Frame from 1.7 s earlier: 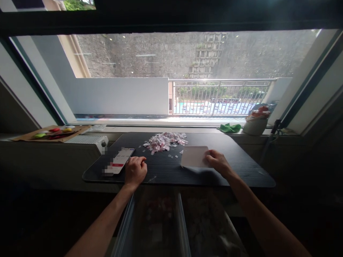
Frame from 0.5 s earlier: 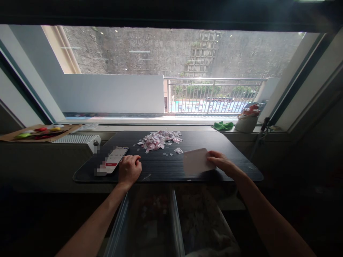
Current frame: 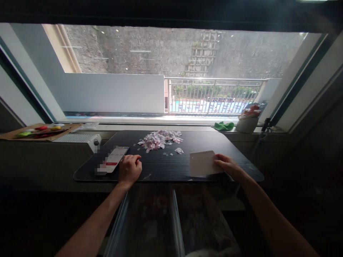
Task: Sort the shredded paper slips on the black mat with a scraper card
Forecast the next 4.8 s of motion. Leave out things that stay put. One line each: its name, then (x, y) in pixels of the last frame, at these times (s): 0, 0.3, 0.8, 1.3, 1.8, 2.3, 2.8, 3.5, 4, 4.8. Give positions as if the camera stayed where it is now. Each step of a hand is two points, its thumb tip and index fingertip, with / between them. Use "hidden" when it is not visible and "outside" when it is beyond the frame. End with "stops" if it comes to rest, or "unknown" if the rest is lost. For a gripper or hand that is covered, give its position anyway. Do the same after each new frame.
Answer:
white scraper card: (204, 163) (202, 165) (204, 166) (193, 146) (185, 148) (190, 148) (192, 146) (194, 148) (196, 152) (202, 154)
right hand: (214, 162)/(211, 161) (213, 163)/(210, 161) (215, 163)/(211, 162) (202, 148)/(200, 147) (197, 148)/(194, 146) (201, 150)/(199, 147) (202, 148)/(200, 146) (205, 149)/(203, 147) (206, 155)/(204, 152) (213, 157)/(211, 155)

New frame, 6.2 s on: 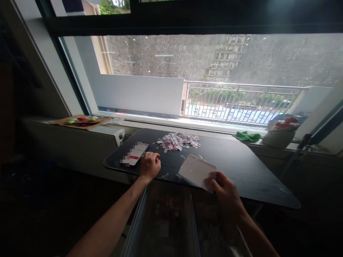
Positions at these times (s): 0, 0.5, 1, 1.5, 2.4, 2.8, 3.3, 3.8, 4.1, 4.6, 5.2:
white scraper card: (197, 172) (196, 165) (195, 166) (192, 171) (178, 146) (176, 150) (175, 151) (179, 152) (177, 156) (175, 150) (175, 150)
left hand: (157, 159)/(160, 158) (157, 160)/(161, 159) (158, 160)/(160, 160) (160, 161)/(162, 161) (173, 145)/(171, 143) (171, 149)/(169, 147) (170, 150)/(169, 149) (172, 150)/(173, 147) (170, 152)/(170, 152) (169, 147)/(169, 146) (168, 147)/(167, 145)
right hand: (210, 178)/(209, 174) (208, 168)/(206, 164) (206, 171)/(205, 165) (203, 174)/(203, 169) (228, 168)/(224, 166) stops

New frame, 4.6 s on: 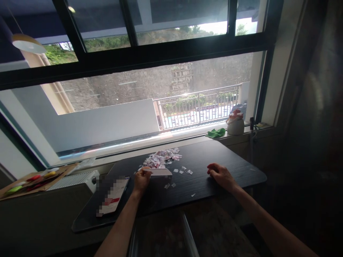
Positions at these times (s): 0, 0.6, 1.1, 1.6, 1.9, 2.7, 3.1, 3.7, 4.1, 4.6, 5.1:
white scraper card: (158, 172) (157, 172) (162, 175) (154, 181) (156, 186) (152, 208) (157, 188) (165, 184) stops
left hand: (151, 172)/(151, 170) (149, 172)/(149, 171) (153, 174)/(153, 173) (146, 180)/(145, 179) (149, 184)/(147, 184) (143, 205)/(141, 209) (145, 189)/(145, 188) (140, 194)/(145, 193) (138, 193)/(143, 191) stops
right hand: (210, 170)/(207, 169) (210, 170)/(206, 169) (210, 170)/(206, 169) (210, 170)/(206, 169) (210, 170)/(206, 169) (210, 170)/(207, 169) (185, 186)/(182, 174) (178, 181)/(176, 182) (174, 183)/(172, 182) stops

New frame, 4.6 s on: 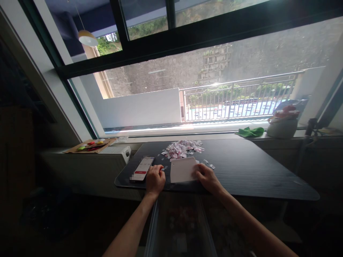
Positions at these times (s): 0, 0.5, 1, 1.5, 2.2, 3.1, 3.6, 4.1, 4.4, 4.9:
white scraper card: (183, 170) (184, 171) (182, 174) (184, 173) (227, 155) (225, 162) (220, 164) (220, 169) (218, 174) (219, 172)
right hand: (196, 172)/(193, 169) (196, 172)/(193, 169) (195, 173)/(191, 171) (196, 173)/(193, 170) (237, 160)/(237, 157) (238, 164)/(235, 160) (235, 165)/(231, 161) (234, 165)/(228, 163) stops

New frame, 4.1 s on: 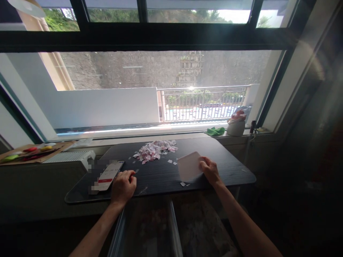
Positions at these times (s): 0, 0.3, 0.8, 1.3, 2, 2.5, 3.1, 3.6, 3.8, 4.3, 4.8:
white scraper card: (190, 166) (189, 171) (189, 170) (190, 169) (191, 165) (192, 163) (189, 155) (178, 152) (186, 156) (183, 156) (191, 162)
left hand: (132, 176)/(135, 175) (132, 176)/(135, 175) (132, 176)/(135, 175) (132, 176)/(135, 175) (150, 179)/(152, 179) (182, 190)/(184, 193) (162, 171)/(164, 171) stops
right hand: (201, 162)/(197, 160) (200, 163)/(195, 162) (200, 162)/(195, 161) (200, 162)/(197, 161) (203, 161)/(199, 160) (204, 160)/(200, 158) (197, 159)/(197, 155) (188, 156)/(186, 153) (195, 157)/(193, 154) (193, 158)/(192, 154) (201, 162)/(199, 160)

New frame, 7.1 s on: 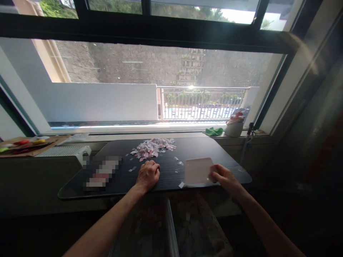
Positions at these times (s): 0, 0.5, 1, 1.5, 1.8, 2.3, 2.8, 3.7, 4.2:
white scraper card: (198, 171) (197, 160) (201, 158) (190, 152) (185, 153) (179, 160) (184, 165) (191, 167) (187, 170)
left hand: (158, 170)/(161, 170) (181, 193)/(187, 190) (183, 193)/(185, 197) (150, 171)/(155, 170) (142, 171)/(145, 170) stops
right hand: (210, 171)/(209, 169) (206, 165)/(205, 162) (209, 162)/(209, 161) (197, 157)/(197, 155) (193, 157)/(191, 154) (191, 159)/(189, 157) (195, 164)/(192, 162) (201, 167)/(199, 164) (200, 167)/(198, 164)

